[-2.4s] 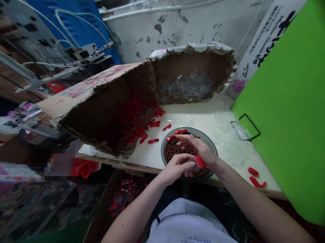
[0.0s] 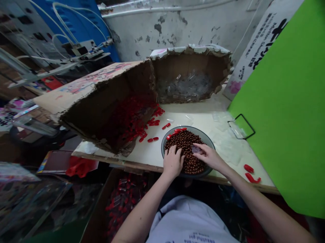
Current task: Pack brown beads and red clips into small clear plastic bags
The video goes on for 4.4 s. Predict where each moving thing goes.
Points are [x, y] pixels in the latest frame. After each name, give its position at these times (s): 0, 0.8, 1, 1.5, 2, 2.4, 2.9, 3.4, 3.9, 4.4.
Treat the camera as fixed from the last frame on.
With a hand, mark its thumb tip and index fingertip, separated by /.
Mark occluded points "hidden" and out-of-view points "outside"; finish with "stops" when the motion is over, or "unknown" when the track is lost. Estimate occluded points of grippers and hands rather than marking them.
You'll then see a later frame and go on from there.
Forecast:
small clear plastic case: [197, 150] [193, 144] [192, 145] [188, 147] [189, 138] [189, 137] [186, 138] [168, 152] [165, 150] [180, 147]
red plastic clip: [170, 136] [170, 136] [170, 136] [170, 136] [170, 136] [170, 136] [170, 136] [170, 136] [170, 137] [189, 141]
left hand: [184, 156]/[182, 149] [180, 155]/[181, 148] [180, 155]/[181, 148] [180, 152]/[181, 144] [191, 144]/[189, 136] [187, 147]/[189, 135] [186, 143]/[186, 136] [170, 153]/[171, 150] [167, 151]/[167, 147] [182, 148]/[183, 144]
right hand: [195, 154]/[192, 145] [195, 144]/[192, 146] [187, 151]/[182, 152] [189, 148]/[188, 144] [193, 141]/[189, 133] [194, 138]/[190, 130] [190, 138]/[185, 132] [185, 137]/[181, 135] [171, 139]/[170, 137] [189, 141]/[185, 140]

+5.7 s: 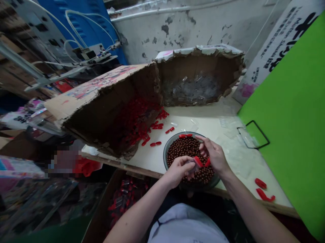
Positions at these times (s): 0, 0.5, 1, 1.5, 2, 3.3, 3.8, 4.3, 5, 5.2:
small clear plastic case: [193, 166] [195, 169] [150, 172] hidden hidden hidden hidden hidden hidden hidden
red plastic clip: [202, 163] [203, 169] [154, 166] hidden hidden hidden hidden hidden hidden hidden
small clear plastic case: hidden hidden hidden hidden [198, 147] [185, 152] [192, 148] [190, 150] [179, 147] [176, 145]
left hand: [197, 163]/[197, 164] [202, 167]/[202, 172] [152, 171]/[152, 169] [132, 176]/[127, 170] [179, 157]/[178, 146] [185, 154]/[185, 151] [184, 155]/[184, 146] [190, 155]/[190, 147] [180, 152]/[178, 147] [177, 151]/[174, 144]
right hand: [206, 139]/[196, 136] [202, 137]/[189, 136] [227, 153]/[222, 152] [230, 166]/[234, 161] [202, 147]/[197, 147] [194, 156]/[192, 149] [195, 151]/[194, 145] [194, 152]/[191, 144] [195, 144]/[192, 143] [186, 138]/[183, 136]

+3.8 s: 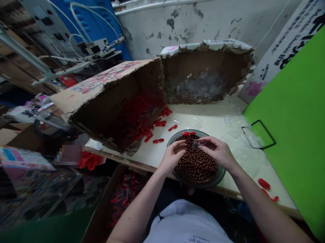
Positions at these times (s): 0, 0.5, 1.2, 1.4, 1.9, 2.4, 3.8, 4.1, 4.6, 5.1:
small clear plastic case: [196, 145] [194, 147] [183, 144] [180, 142] [182, 142] [194, 151] [195, 148] [194, 149] [204, 162] [199, 167]
red plastic clip: [189, 134] [189, 134] [189, 134] [186, 134] [192, 136] [198, 141] [197, 139] [196, 141] [209, 158] [206, 168]
left hand: [188, 152]/[187, 143] [194, 152]/[194, 144] [184, 149]/[182, 143] [181, 147]/[178, 140] [182, 149]/[181, 139] [192, 157]/[193, 148] [196, 148]/[197, 141] [195, 150]/[196, 143] [205, 161]/[206, 159] [204, 165]/[205, 169]
right hand: [198, 148]/[197, 142] [198, 149]/[195, 141] [198, 142]/[196, 140] [190, 136]/[186, 133] [191, 137]/[190, 136] [197, 146]/[198, 142] [203, 144]/[198, 138] [203, 148]/[196, 139] [201, 132]/[186, 137] [198, 141]/[182, 143]

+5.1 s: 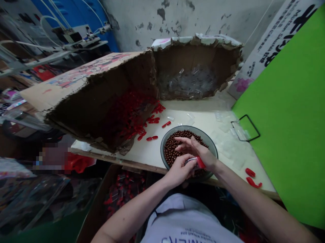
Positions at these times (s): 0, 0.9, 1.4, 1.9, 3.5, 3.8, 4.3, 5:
handful of red plastic clips: hidden hidden hidden [117, 100] [189, 146] [195, 148] [198, 139] [193, 141]
left hand: [198, 160]/[199, 164] [122, 126]/[116, 123] unknown
right hand: [192, 137]/[176, 140] [147, 123]/[148, 115] unknown

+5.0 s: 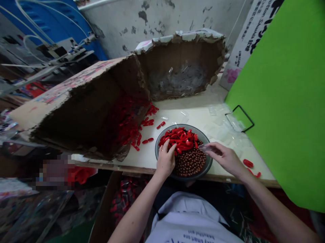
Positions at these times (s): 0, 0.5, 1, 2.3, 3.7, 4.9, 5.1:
small clear plastic case: [205, 148] [191, 155] hidden [174, 140] [176, 134] [177, 151] [182, 155]
left hand: [171, 153]/[176, 144] [177, 156]/[181, 147] [172, 158]/[177, 152] [179, 148]/[178, 137] [182, 142]/[178, 129] [179, 153]/[181, 149] [184, 155]/[185, 150]
right hand: [209, 152]/[206, 146] [193, 156]/[190, 148] [188, 162]/[184, 163] [196, 148]/[195, 146] [192, 150]/[192, 151] [194, 150]/[193, 138] [191, 150]/[188, 140]

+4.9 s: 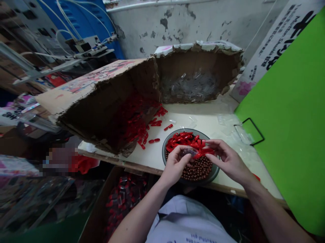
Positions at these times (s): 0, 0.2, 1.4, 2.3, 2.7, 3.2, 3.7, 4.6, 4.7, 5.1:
small clear plastic case: [189, 153] [193, 157] [191, 156] [198, 160] [201, 165] [150, 159] hidden hidden hidden hidden
red plastic clip: [203, 152] [202, 155] [202, 160] [210, 160] [210, 166] [153, 153] hidden hidden hidden hidden
left hand: [192, 155]/[193, 151] [197, 157]/[197, 153] [194, 158]/[198, 155] [205, 160]/[204, 159] [209, 165]/[210, 167] [152, 159]/[150, 156] unknown
right hand: [206, 154]/[205, 143] [204, 153]/[201, 143] [198, 156]/[192, 150] [230, 132]/[208, 127] [220, 137]/[199, 130] [226, 148]/[224, 147] [235, 160]/[241, 160] [199, 162]/[195, 158] [198, 163]/[194, 159] [199, 166]/[195, 165]

